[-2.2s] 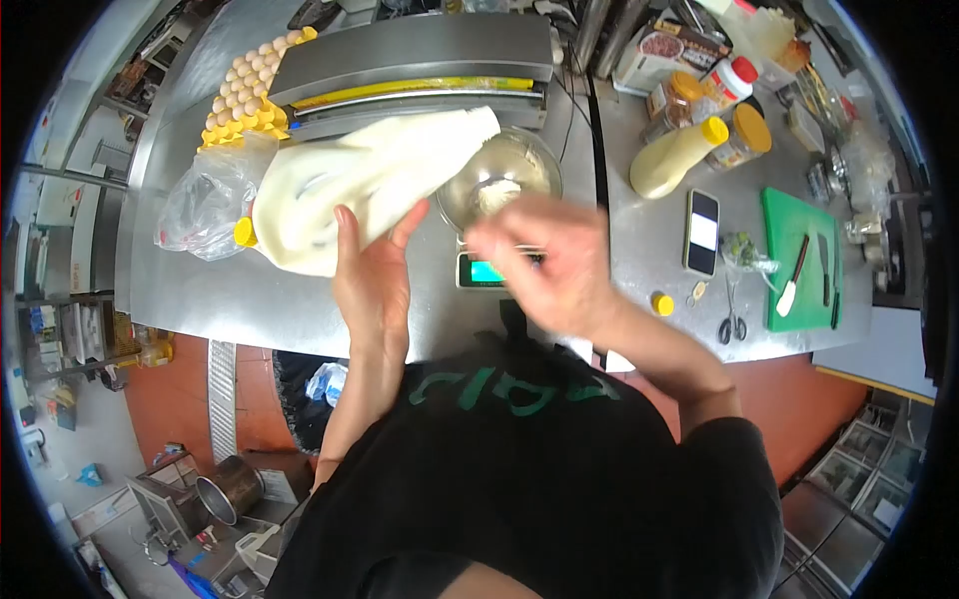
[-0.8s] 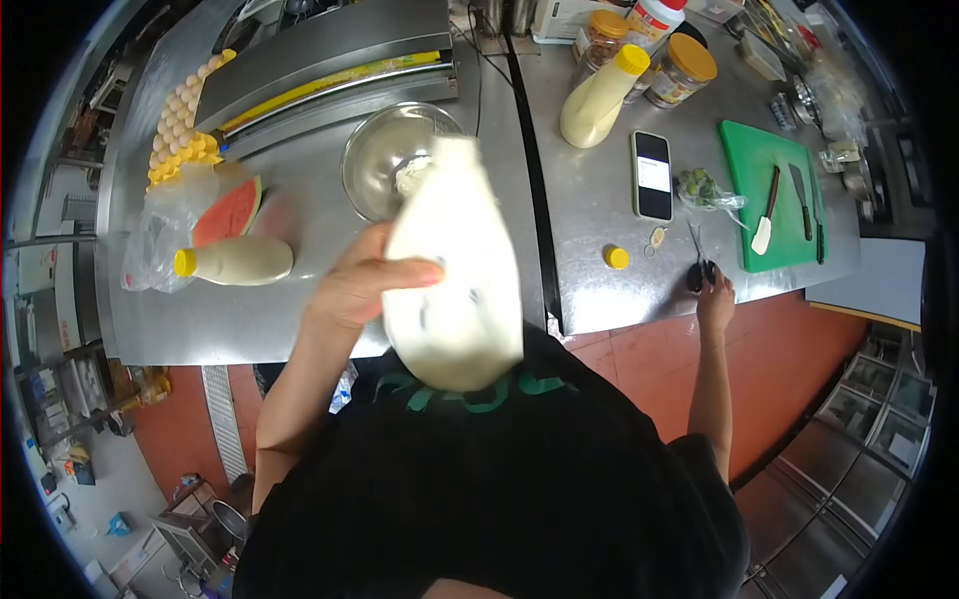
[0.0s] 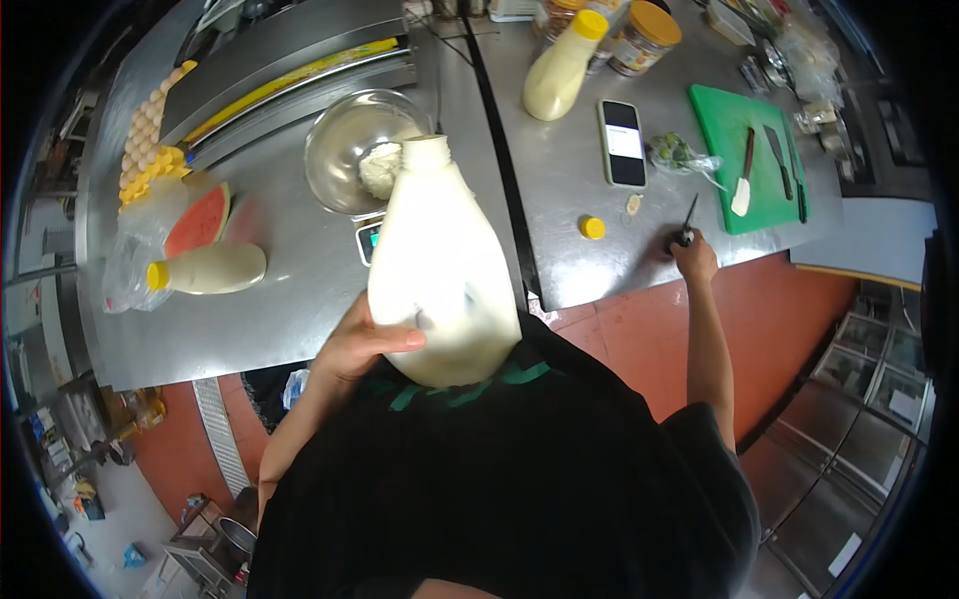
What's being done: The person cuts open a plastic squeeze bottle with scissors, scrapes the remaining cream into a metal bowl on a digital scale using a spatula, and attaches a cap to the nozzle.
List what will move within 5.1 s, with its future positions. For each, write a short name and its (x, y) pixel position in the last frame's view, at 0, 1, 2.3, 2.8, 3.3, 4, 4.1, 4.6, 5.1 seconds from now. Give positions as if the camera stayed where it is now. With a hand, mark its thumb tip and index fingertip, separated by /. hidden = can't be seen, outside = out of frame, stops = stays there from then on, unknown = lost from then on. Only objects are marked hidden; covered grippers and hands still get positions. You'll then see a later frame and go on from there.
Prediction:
white plastic squeeze bottle: (442, 270) (369, 273) (423, 267) (431, 266) (436, 270) (440, 268) (454, 273) (439, 256) (394, 295)
black-handled scissors: (686, 226) (495, 335) (449, 308) (457, 303) (442, 318) (425, 318) (413, 321) (415, 309) (415, 327)
left hand: (422, 332)/(421, 273) (346, 309)/(359, 274) (396, 307)/(407, 276) (406, 303)/(411, 277) (411, 312)/(416, 283) (412, 313)/(422, 281) (421, 318)/(428, 283) (416, 340)/(411, 253) (427, 336)/(408, 279)
right hand: (675, 246)/(691, 232) (548, 360)/(546, 309) (538, 355)/(525, 301) (543, 346)/(526, 299) (533, 347)/(525, 302) (524, 345)/(517, 289) (517, 343)/(502, 283) (521, 325)/(521, 270) (489, 300)/(472, 254)

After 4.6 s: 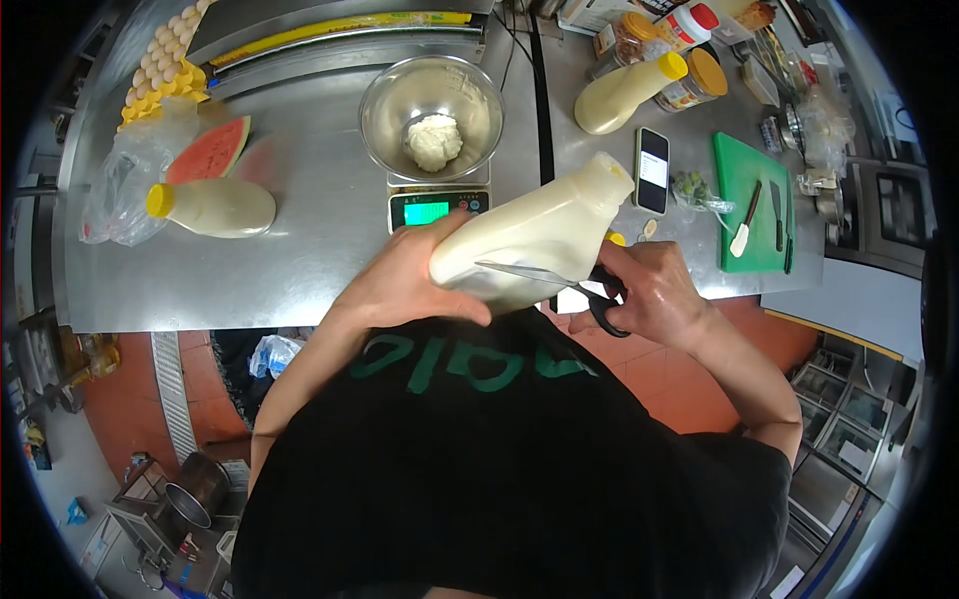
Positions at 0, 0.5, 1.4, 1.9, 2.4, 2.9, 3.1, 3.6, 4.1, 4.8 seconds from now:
white plastic squeeze bottle: (527, 240) (498, 269) (493, 286) (417, 262) (296, 162) (292, 239) (275, 255) (272, 259) (289, 242) (297, 248)
black-handled scissors: (575, 286) (566, 300) (558, 323) (554, 274) (459, 330) (390, 318) (352, 310) (340, 296) (339, 280) (336, 274)
left hand: (493, 320)/(490, 230) (526, 316)/(518, 256) (523, 349)/(522, 270) (414, 294)/(403, 243) (238, 226)/(224, 185) (250, 287)/(228, 237) (235, 300)/(221, 266) (254, 274)/(243, 260) (272, 255)/(264, 244) (281, 263)/(272, 249)
right hand: (584, 320)/(598, 269) (560, 291)/(564, 244) (565, 314)/(548, 262) (598, 289)/(573, 240) (460, 393)/(447, 333) (375, 373)/(371, 322) (337, 352)/(332, 316) (329, 324)/(332, 316) (327, 296)/(329, 306) (323, 292)/(330, 303)

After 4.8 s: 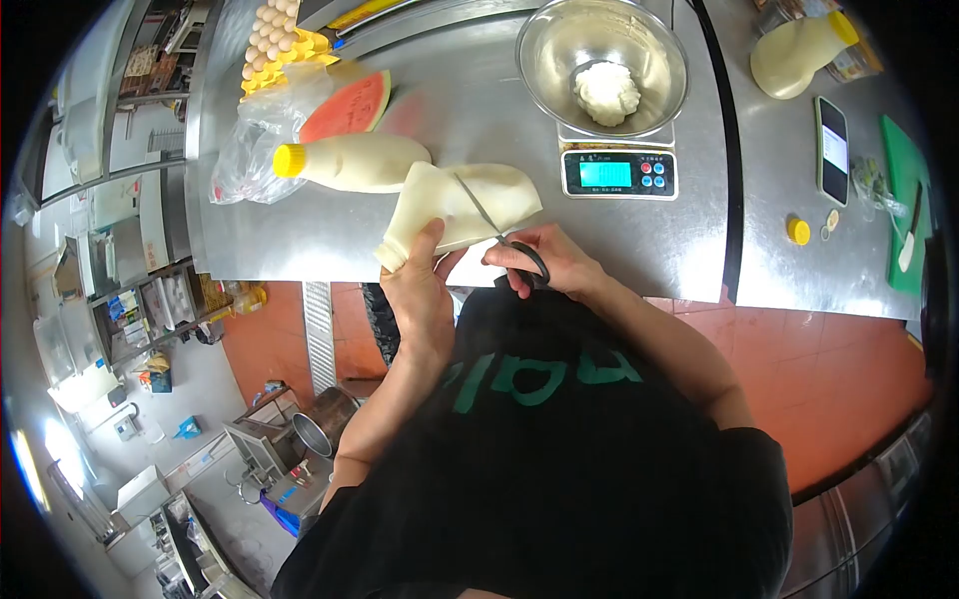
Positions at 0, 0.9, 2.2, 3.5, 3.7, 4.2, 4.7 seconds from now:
white plastic squeeze bottle: (454, 207) (450, 201) (430, 193) (406, 224) (426, 222) (659, 233) (704, 197)
black-handled scissors: (501, 237) (504, 230) (481, 214) (580, 246) (775, 274) (790, 156) (786, 154)
yellow bottle cap: (799, 231) (799, 231) (799, 231) (799, 231) (799, 231) (799, 231) (812, 213)
left hand: (435, 223)/(425, 208) (435, 216)/(426, 199) (413, 221)/(395, 194) (407, 248)/(377, 212) (435, 250)/(395, 196) (650, 276)/(630, 172) (721, 228)/(705, 146)
right hand: (485, 257)/(493, 268) (489, 244)/(499, 254) (468, 233)/(482, 246) (567, 288)/(575, 263) (741, 286)/(779, 267) (780, 178)/(793, 181) (802, 232)/(807, 195)

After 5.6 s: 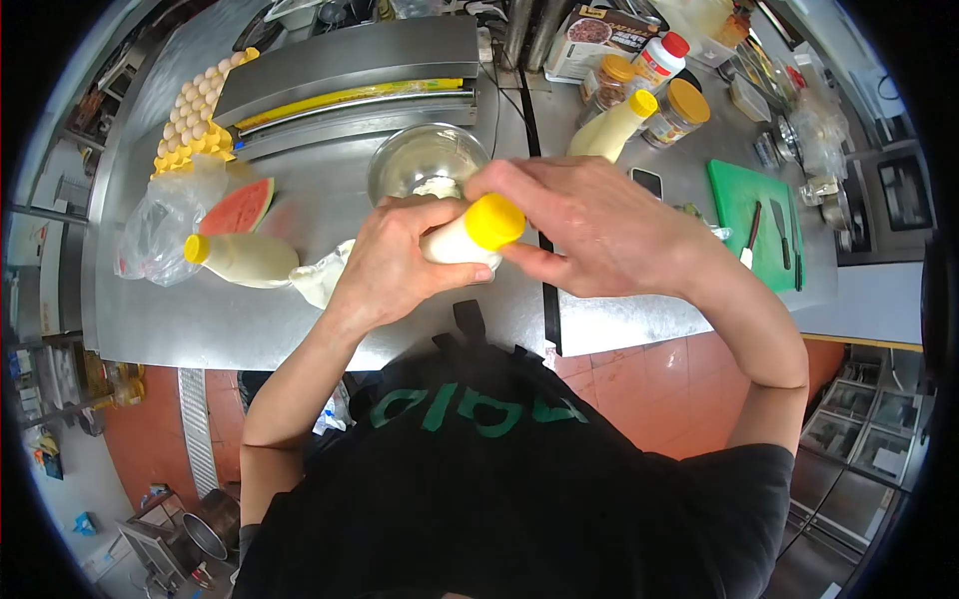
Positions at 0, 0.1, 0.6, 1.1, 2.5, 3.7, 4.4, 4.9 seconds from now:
white plastic squeeze bottle: (457, 243) (456, 240) (455, 232) (458, 214) (410, 166) (372, 187) (380, 192) (388, 196)
yellow bottle cap: (494, 220) (497, 225) (513, 221) (518, 208) hidden hidden hidden hidden
white spatula with maroon handle: (751, 240) (751, 240) (751, 240) (751, 240) (726, 206) (510, 209) (516, 212) (489, 201)
left hand: (482, 273)/(472, 222) (478, 270)/(469, 219) (482, 271)/(479, 223) (484, 234)/(478, 191) (358, 127)/(402, 119) (315, 153)/(355, 139) (320, 153)/(365, 142) (328, 156)/(374, 146)
right hand: (478, 272)/(488, 180) (492, 274)/(502, 191) (504, 237)/(523, 185) (512, 244)/(537, 200) (811, 272)/(769, 224) (565, 251)/(548, 207) (574, 249)/(557, 210) (530, 230)/(507, 178)

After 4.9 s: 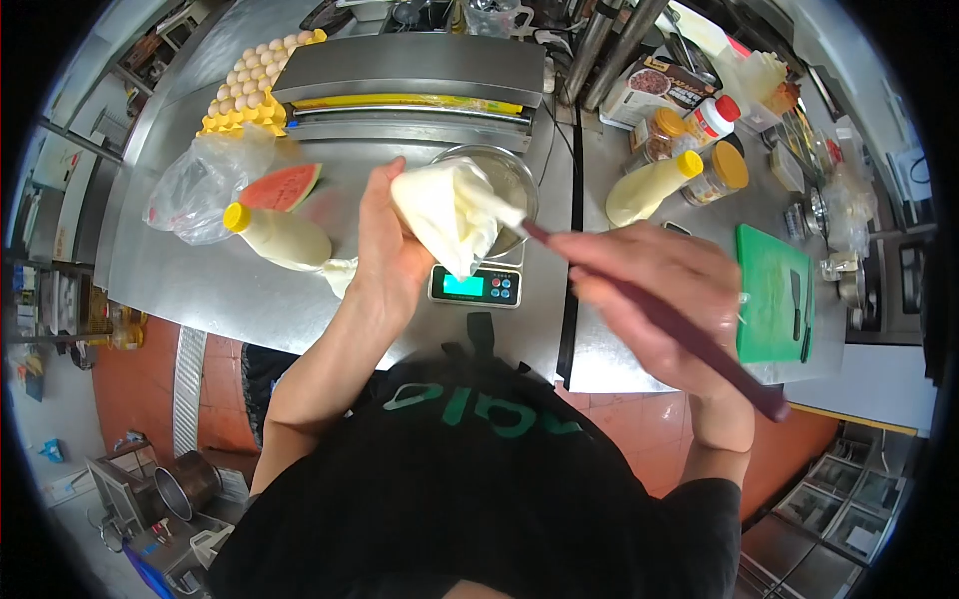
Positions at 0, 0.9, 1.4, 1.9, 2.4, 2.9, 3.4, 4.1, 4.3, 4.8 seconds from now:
white plastic squeeze bottle: (445, 211) (454, 208) (443, 179) (451, 165) (460, 138) (424, 123) (372, 164) (405, 165) (406, 170) (404, 151)
white spatula with maroon handle: (554, 243) (554, 239) (540, 173) (539, 176) (514, 191) (519, 197) (513, 235) (518, 208) (495, 195) (467, 155)
left hand: (396, 160)/(440, 159) (407, 153)/(448, 156) (404, 137)/(434, 137) (415, 119)/(434, 121) (424, 99)/(447, 91) (388, 103)/(410, 89) (323, 150)/(356, 135) (350, 135)/(390, 145) (356, 134)/(393, 137) (350, 120)/(383, 118)
right hand: (590, 277)/(581, 229) (544, 251)/(537, 218) (581, 190)/(562, 156) (622, 222)/(584, 180) (561, 246)/(548, 205) (564, 260)/(540, 226) (563, 288)/(549, 255) (578, 263)/(576, 228) (576, 249)/(554, 210) (548, 208)/(509, 157)

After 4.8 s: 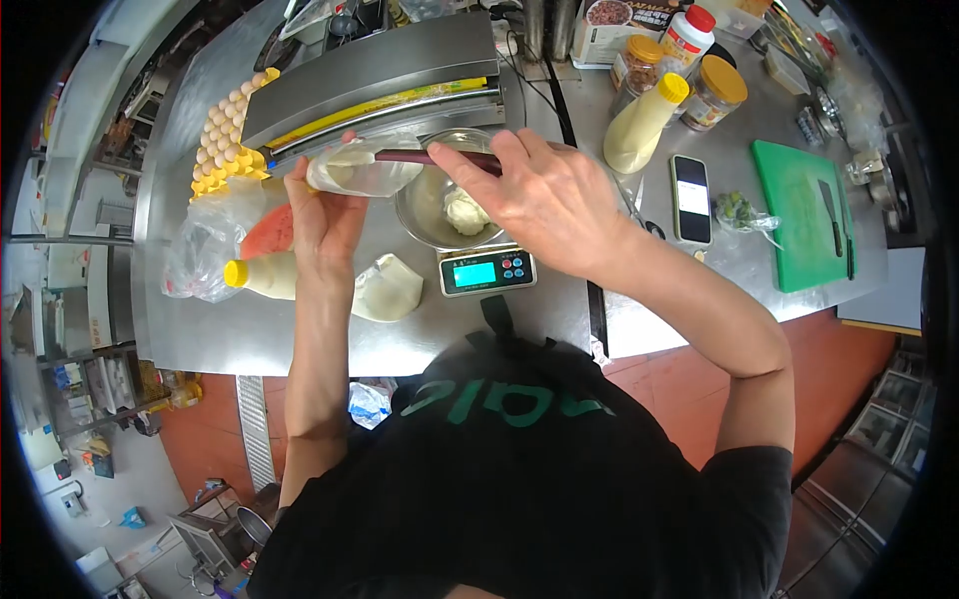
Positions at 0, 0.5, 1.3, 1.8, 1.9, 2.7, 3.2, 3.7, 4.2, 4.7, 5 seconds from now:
white plastic squeeze bottle: (363, 166) (369, 159) (348, 192) (371, 203) (375, 201) (377, 183) (356, 176) (386, 197) (376, 206) (365, 179) (369, 165)
yellow bottle cap: hidden (294, 144) hidden hidden hidden hidden hidden hidden hidden hidden (328, 204)
white spatula with maroon handle: (408, 156) (417, 182) (494, 215) (511, 183) (508, 181) (445, 219) (505, 177) (492, 209) (454, 221) (423, 194) (407, 172)
left hand: (299, 156)/(332, 142) (303, 132)/(331, 122) (316, 180)/(341, 168) (338, 185)/(364, 178) (340, 182)/(368, 172) (319, 166)/(346, 155) (296, 183)/(327, 166) (339, 199)/(366, 191) (321, 190)/(360, 177) (311, 180)/(346, 165) (312, 171)/(341, 164)
right hand: (509, 184)/(442, 147) (478, 205)/(457, 187) (569, 250)/(543, 222) (561, 235)/(552, 204) (563, 239)/(556, 206) (511, 251)/(495, 218) (553, 233)/(551, 197) (555, 248)/(538, 218) (562, 250)/(526, 218) (514, 225)/(485, 190) (520, 195)/(450, 157)

